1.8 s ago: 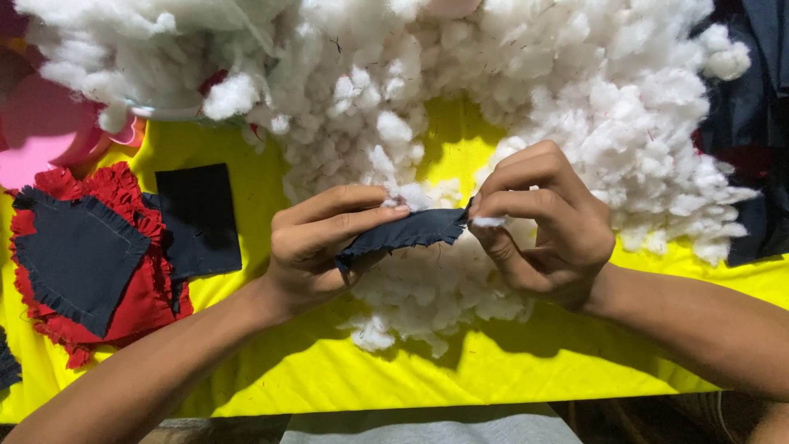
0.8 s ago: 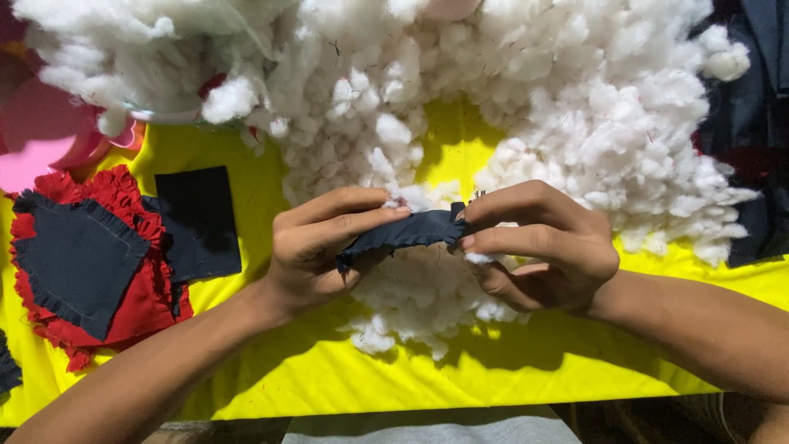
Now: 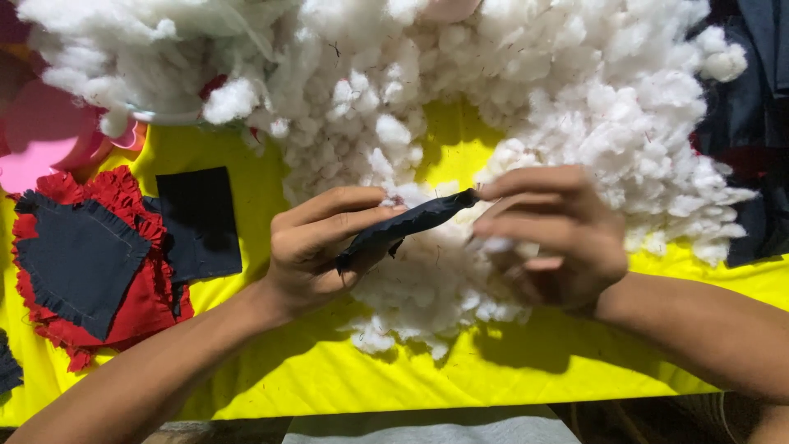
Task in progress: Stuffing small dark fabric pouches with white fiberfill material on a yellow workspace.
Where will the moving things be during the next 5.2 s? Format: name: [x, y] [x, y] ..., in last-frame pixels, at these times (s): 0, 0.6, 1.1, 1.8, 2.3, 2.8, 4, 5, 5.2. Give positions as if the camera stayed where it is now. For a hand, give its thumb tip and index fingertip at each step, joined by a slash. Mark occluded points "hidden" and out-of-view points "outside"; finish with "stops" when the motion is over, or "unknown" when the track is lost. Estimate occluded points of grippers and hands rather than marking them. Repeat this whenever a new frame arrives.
dark frilled fabric pouch: [409, 222] [407, 229] [408, 229] [410, 233] [412, 238] [412, 230] [415, 233] [422, 242] [421, 237]
white fiberfill tuft: [493, 245] [472, 204] [475, 218] hidden hidden hidden hidden hidden hidden
left hand: [396, 240]/[393, 210] [394, 241]/[396, 211] [392, 240]/[397, 213] [396, 252]/[399, 223] [394, 251]/[399, 225] [381, 260]/[364, 224] [386, 246]/[376, 251] [398, 257]/[400, 234] [387, 244]/[366, 263]
right hand: [496, 246]/[483, 224] [493, 231]/[487, 202] [465, 219]/[485, 207] [447, 243]/[480, 202] [432, 252]/[461, 185] [440, 250]/[481, 186] [448, 248]/[464, 178] [460, 261]/[469, 195] [466, 250]/[493, 182]

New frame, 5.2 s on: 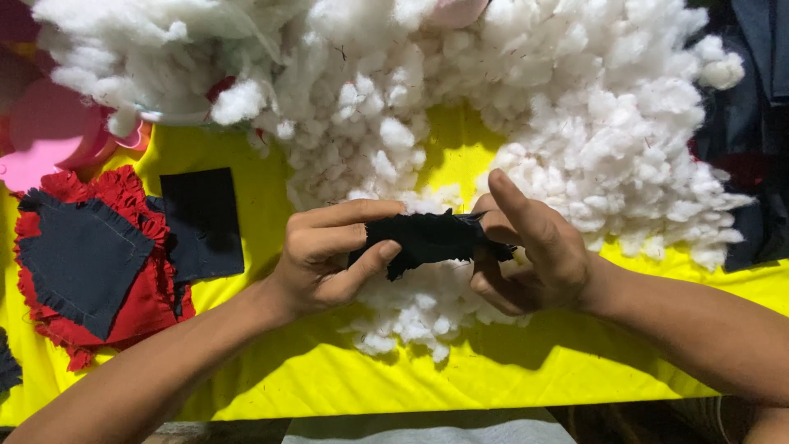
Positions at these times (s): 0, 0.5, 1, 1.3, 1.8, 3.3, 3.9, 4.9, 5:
dark frilled fabric pouch: [425, 238] [424, 239] [413, 241] [421, 284] [401, 239] [421, 274] [420, 269] [407, 242] [406, 240]
white fiberfill tuft: hidden hidden hidden [433, 248] [481, 230] [416, 242] [420, 239] [469, 225] [467, 227]
left hand: [392, 244]/[370, 263] [387, 235]/[394, 249] [375, 241]/[355, 260] [383, 296]/[412, 253] [359, 242]/[389, 215] [389, 268]/[413, 260] [391, 261]/[409, 256] [370, 264]/[384, 241] [372, 258]/[385, 239]
right hand: [469, 251]/[497, 185] [469, 262]/[483, 187] [509, 248]/[522, 217] [442, 270]/[457, 219] [502, 227]/[506, 228] [429, 251]/[422, 235] [439, 236]/[430, 219] [475, 229]/[483, 220] [478, 226]/[477, 220]

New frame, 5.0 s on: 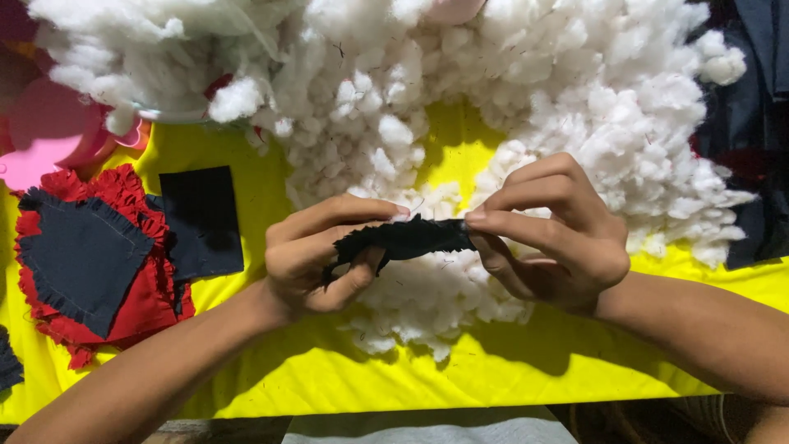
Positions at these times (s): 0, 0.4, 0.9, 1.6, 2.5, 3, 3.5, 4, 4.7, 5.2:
dark frilled fabric pouch: [404, 238] [407, 239] [413, 242] [415, 249] [418, 250] [417, 245] [413, 242] [415, 250] [409, 242] [427, 288]
left hand: [371, 256]/[384, 237] [376, 264]/[388, 232] [379, 269]/[396, 230] [379, 262]/[399, 230] [386, 257]/[406, 232] [391, 249]/[396, 232] [396, 252]/[373, 253] [400, 258]/[409, 225] [391, 248]/[386, 247] [380, 296]/[422, 261]
right hand: [477, 223]/[475, 217] [463, 243]/[480, 229] [456, 241]/[476, 211] [435, 257]/[466, 198] [454, 257]/[477, 197] [455, 266]/[491, 188] [452, 279]/[490, 181] [448, 282]/[444, 204] [448, 282]/[475, 209] [487, 224]/[470, 197]

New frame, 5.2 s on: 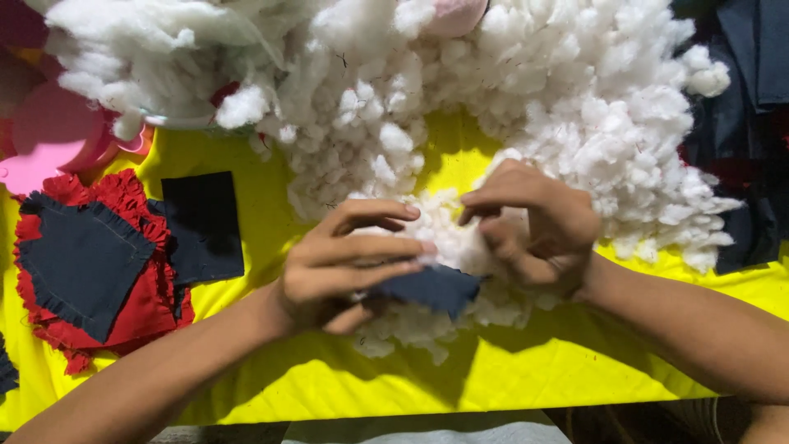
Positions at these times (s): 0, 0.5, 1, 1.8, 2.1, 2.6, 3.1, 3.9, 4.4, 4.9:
dark frilled fabric pouch: [425, 289] [414, 262] [406, 246] [402, 247] [403, 244] [400, 241] [398, 241] [400, 237] [406, 256] [401, 244]
white fiberfill tuft: hidden [460, 238] [482, 234] hidden hidden [459, 237] [457, 240] [447, 217] [461, 256] [441, 228]
left hand: [380, 296]/[421, 263] [380, 278]/[409, 237] [378, 253]/[399, 222] [381, 256]/[401, 225] [383, 248]/[400, 221] [384, 249]/[399, 225] [384, 250]/[393, 230] [378, 247]/[384, 233] [384, 268]/[402, 236] [377, 252]/[386, 237]
right hand: [484, 227]/[467, 201] [469, 244]/[484, 233] [493, 255]/[493, 222] [458, 243]/[484, 221] [444, 283]/[488, 223] [445, 245]/[458, 224] [448, 251]/[454, 231] [443, 260]/[459, 226] [431, 292]/[433, 260] [438, 273]/[448, 230]

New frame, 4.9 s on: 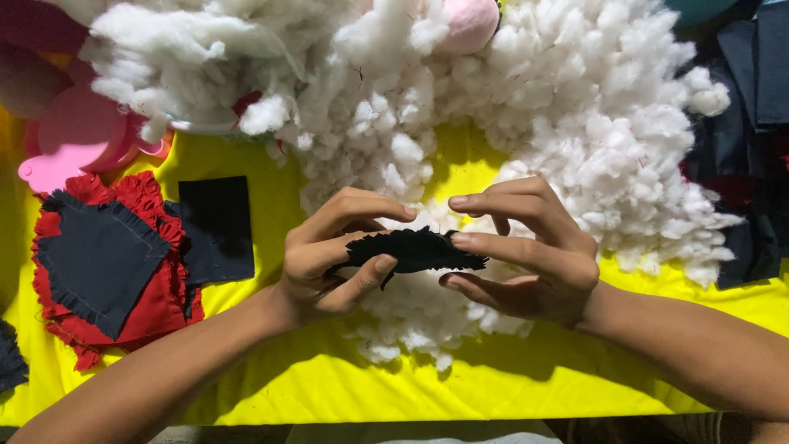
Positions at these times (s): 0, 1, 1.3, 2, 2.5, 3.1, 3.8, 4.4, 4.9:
dark frilled fabric pouch: [413, 250] [425, 268] [430, 273] [367, 211] [384, 247] [413, 268] [407, 258] stops
white fiberfill tuft: hidden hidden hidden hidden [474, 207] [457, 242] hidden hidden hidden
left hand: [390, 257]/[398, 244] [411, 280]/[428, 248] [406, 280]/[430, 254] [342, 213]/[324, 234] [364, 244]/[362, 242] [403, 275]/[394, 273] [399, 263]/[400, 253] [404, 264]/[398, 253] [406, 270]/[402, 248]
right hand: [448, 279]/[458, 238] [439, 298]/[477, 281] [445, 287]/[430, 266] [432, 240]/[420, 191] [493, 209]/[501, 198] [469, 252]/[464, 239] [458, 260]/[478, 224] [431, 296]/[454, 209] [439, 295]/[467, 206]

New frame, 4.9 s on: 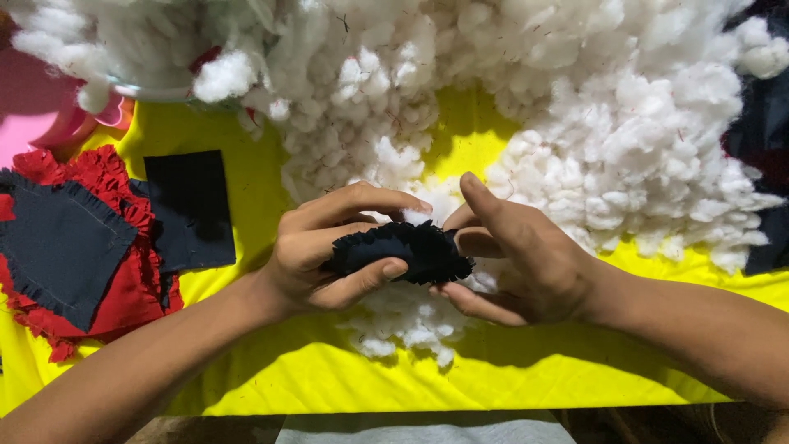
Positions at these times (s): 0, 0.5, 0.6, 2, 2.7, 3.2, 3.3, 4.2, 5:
dark frilled fabric pouch: [401, 252] [408, 281] [409, 281] [408, 280] [407, 274] [390, 243] [387, 238] [387, 260] [388, 266]
white fiberfill tuft: hidden [445, 241] [448, 248] [435, 243] [429, 239] [519, 234] [475, 237] [468, 255] [442, 241]
left hand: [399, 263]/[396, 235] [406, 288]/[433, 252] [413, 279]/[432, 245] [407, 287]/[427, 265] [404, 273]/[425, 258] [382, 251]/[388, 242] [373, 247]/[390, 232] [393, 265]/[415, 244] [379, 300]/[413, 248]
right hand: [438, 284]/[472, 190] [467, 249]/[476, 174] [458, 257]/[452, 214] [448, 264]/[425, 249] [448, 255]/[440, 241] [506, 242]/[541, 232] [484, 238]/[492, 229] [482, 266]/[481, 249] [458, 259]/[445, 237]

